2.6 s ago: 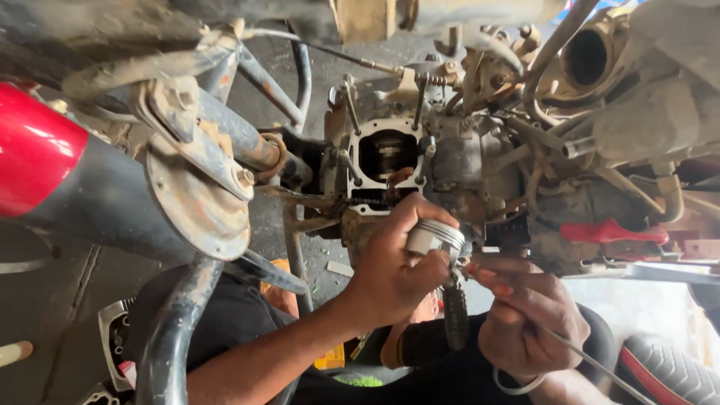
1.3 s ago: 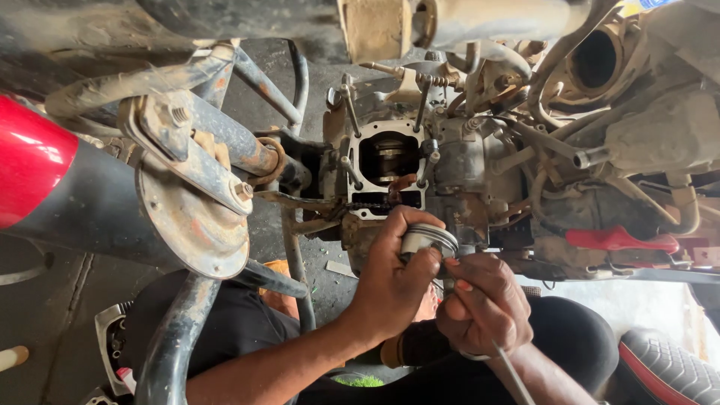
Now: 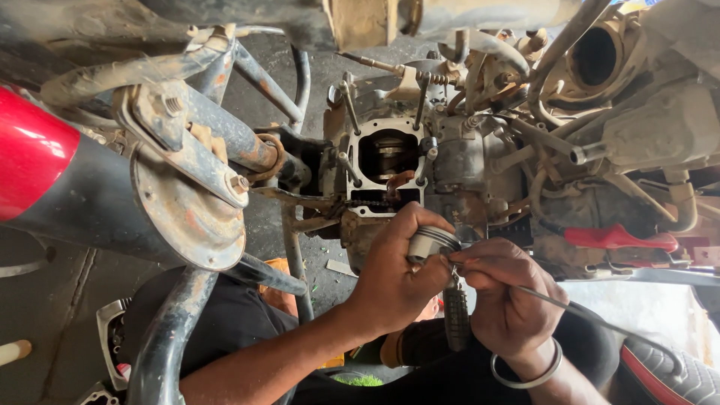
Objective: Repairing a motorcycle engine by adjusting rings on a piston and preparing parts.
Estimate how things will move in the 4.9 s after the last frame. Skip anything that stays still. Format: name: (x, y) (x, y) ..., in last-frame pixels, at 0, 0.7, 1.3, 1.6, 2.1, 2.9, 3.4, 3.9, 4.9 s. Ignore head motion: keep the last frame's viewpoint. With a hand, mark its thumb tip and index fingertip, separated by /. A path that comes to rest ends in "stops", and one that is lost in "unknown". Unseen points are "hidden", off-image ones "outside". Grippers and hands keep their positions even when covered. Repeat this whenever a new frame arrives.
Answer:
thin metal pick with hooked end: (571, 309) (566, 307) (519, 291) (499, 284) (469, 274) (470, 294) (469, 296) (498, 266) (555, 309)
left hand: (442, 262)/(445, 234) (447, 263)/(447, 233) (452, 272)/(459, 239) (447, 258)/(452, 230) (452, 261)/(463, 222) (461, 263)/(476, 214) (455, 264)/(473, 213) (459, 269)/(474, 225) (438, 267)/(460, 235)
right hand: (471, 267)/(479, 260) (476, 262)/(479, 258) (527, 338)/(513, 304) (513, 316)/(515, 303) (467, 260)/(468, 245) (472, 252)/(482, 248) (463, 257)/(472, 249) (467, 265)/(489, 259) (584, 333)/(574, 303)

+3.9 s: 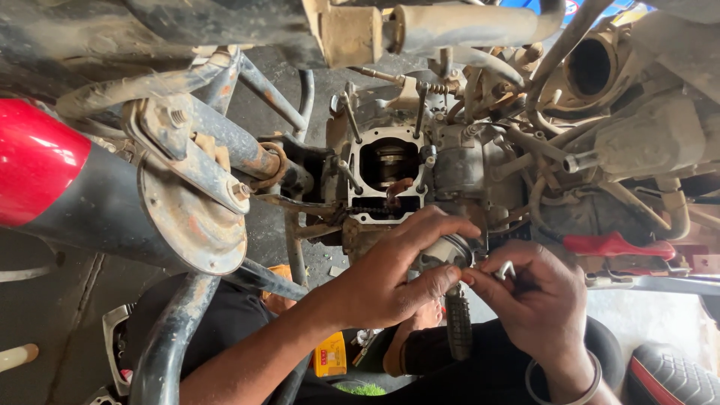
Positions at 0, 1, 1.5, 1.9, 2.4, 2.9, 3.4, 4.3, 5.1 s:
silver piston with rings: (444, 255) (436, 260) (434, 254) (430, 253) (436, 264) (441, 273) (444, 283) (444, 274) (440, 274)
thin metal pick with hooked end: (498, 273) (554, 317) (553, 344) (485, 341) (541, 337) (524, 320) (561, 304) (555, 344) (536, 362)
left hand: (458, 277)/(474, 234) (438, 275)/(459, 243) (443, 268)/(457, 238) (435, 263)/(451, 236) (441, 278)/(455, 254) (446, 289)/(462, 261) (451, 303)/(472, 270) (454, 290)/(464, 258) (444, 289)/(456, 261)
right hand: (468, 273)/(490, 267) (582, 341)/(573, 311) (566, 368)/(543, 324) (478, 320)/(483, 328) (502, 326)/(530, 314) (514, 329)/(523, 302) (511, 293)/(507, 287) (563, 361)/(541, 321) (477, 334)/(512, 325)

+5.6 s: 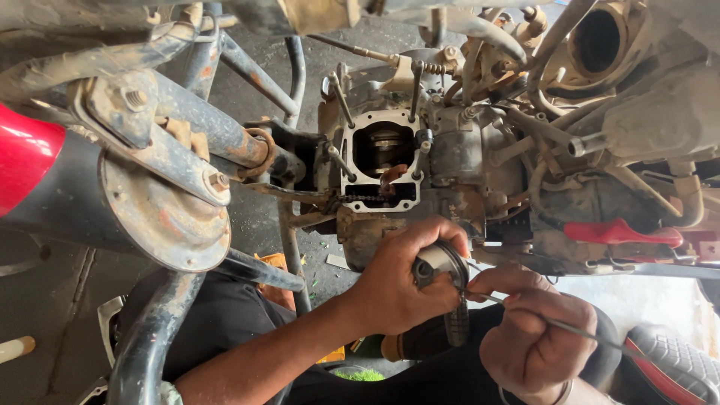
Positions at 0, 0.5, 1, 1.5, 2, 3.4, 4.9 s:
silver piston with rings: (440, 268) (442, 272) (444, 279) (438, 266) (445, 281) (427, 277) (431, 228)
thin metal pick with hooked end: (562, 326) (588, 284) (580, 309) (573, 331) (585, 335) (570, 328) hidden
left hand: (447, 285)/(458, 253) (450, 295)/(464, 257) (450, 298)/(465, 272) (451, 287)/(458, 267) (464, 269)/(470, 268) (448, 264)/(452, 265) (431, 231)/(442, 195)
right hand: (530, 308)/(532, 293) (531, 285)/(526, 272) (494, 347)/(506, 341) (514, 366)/(528, 359) (568, 345)/(555, 302) (497, 315)/(539, 307) (515, 253)/(503, 234)

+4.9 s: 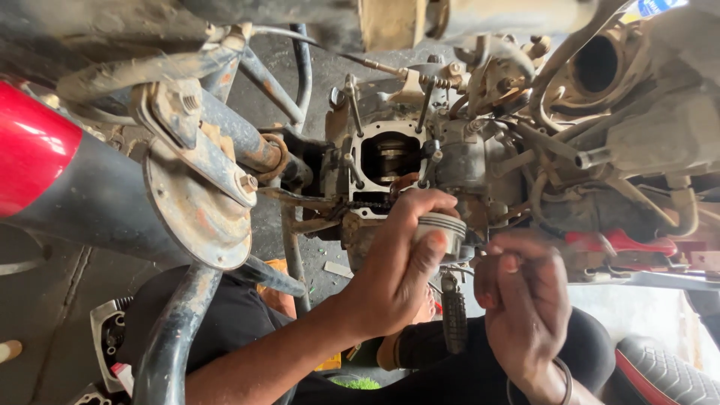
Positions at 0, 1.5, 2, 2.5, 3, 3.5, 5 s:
silver piston with rings: (440, 236) (460, 230) (473, 227) (472, 226) (481, 237) (487, 256) (468, 240)
thin metal pick with hooked end: hidden (531, 232) (534, 223) (543, 237) (563, 257) (572, 294) (522, 301)
left hand: (441, 239)/(449, 206) (507, 286)/(466, 196) (495, 270)/(456, 184) (473, 257)/(466, 196) (480, 263)/(478, 204) (479, 280)/(503, 226) (475, 264)/(481, 213)
right hand: (516, 261)/(504, 244) (509, 248)/(503, 231) (509, 241)/(501, 226) (504, 264)/(508, 222) (514, 269)/(522, 245) (512, 286)/(541, 256) (496, 284)/(519, 243)

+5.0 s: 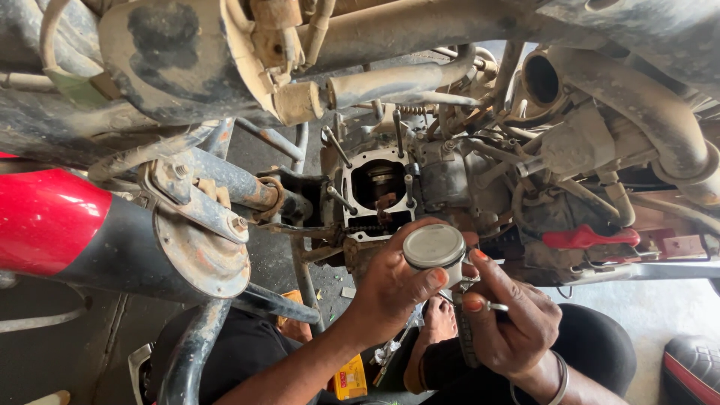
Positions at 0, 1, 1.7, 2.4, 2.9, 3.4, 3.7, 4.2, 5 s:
silver piston with rings: (434, 254) (423, 247) (420, 249) (429, 249) (434, 253) (437, 256) stops
thin metal pick with hooked end: (491, 305) (521, 265) (594, 322) (517, 332) (511, 340) (536, 340) (531, 341) (526, 343) (525, 345)
left hand: (436, 275)/(448, 228) (458, 287)/(417, 214) (410, 269)/(420, 213) (433, 285)/(431, 215) (447, 293)/(436, 219) (446, 291)/(442, 219) (452, 299)/(446, 221) stops
right hand: (468, 291)/(483, 252) (486, 270)/(478, 240) (608, 336)/(538, 298) (488, 301)/(488, 293) (491, 309)/(490, 297) (497, 319)/(506, 297) (494, 318)/(507, 297) (489, 303)/(500, 292) (488, 301)/(498, 292)

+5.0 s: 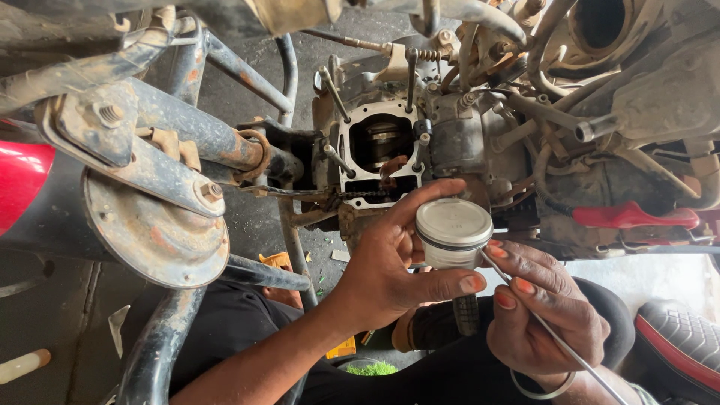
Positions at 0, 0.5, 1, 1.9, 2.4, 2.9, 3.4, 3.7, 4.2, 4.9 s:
silver piston with rings: (454, 232) (454, 233) (453, 232) (452, 228) (454, 219) (457, 207) (456, 218) (444, 214) (456, 224) (455, 220)
thin metal pick with hooked end: (556, 336) (553, 336) (554, 336) (561, 344) (559, 338) (565, 299) (547, 323) (578, 328) (571, 337) (554, 334)
left hand: (470, 285)/(460, 187) (468, 283)/(459, 188) (471, 284)/(459, 188) (472, 279)/(453, 178) (462, 259)/(445, 191) (412, 205)/(452, 190) (419, 221)/(448, 183) (451, 236)/(451, 192) (461, 259)/(453, 196) (469, 267)/(445, 180)
right hand: (511, 283)/(526, 274) (507, 285)/(525, 275) (507, 285)/(526, 272) (524, 303)/(542, 286) (532, 310)/(536, 281) (556, 265)/(526, 226) (530, 276)/(498, 229) (578, 320)/(569, 234) (512, 287)/(514, 266) (490, 274)/(499, 256)

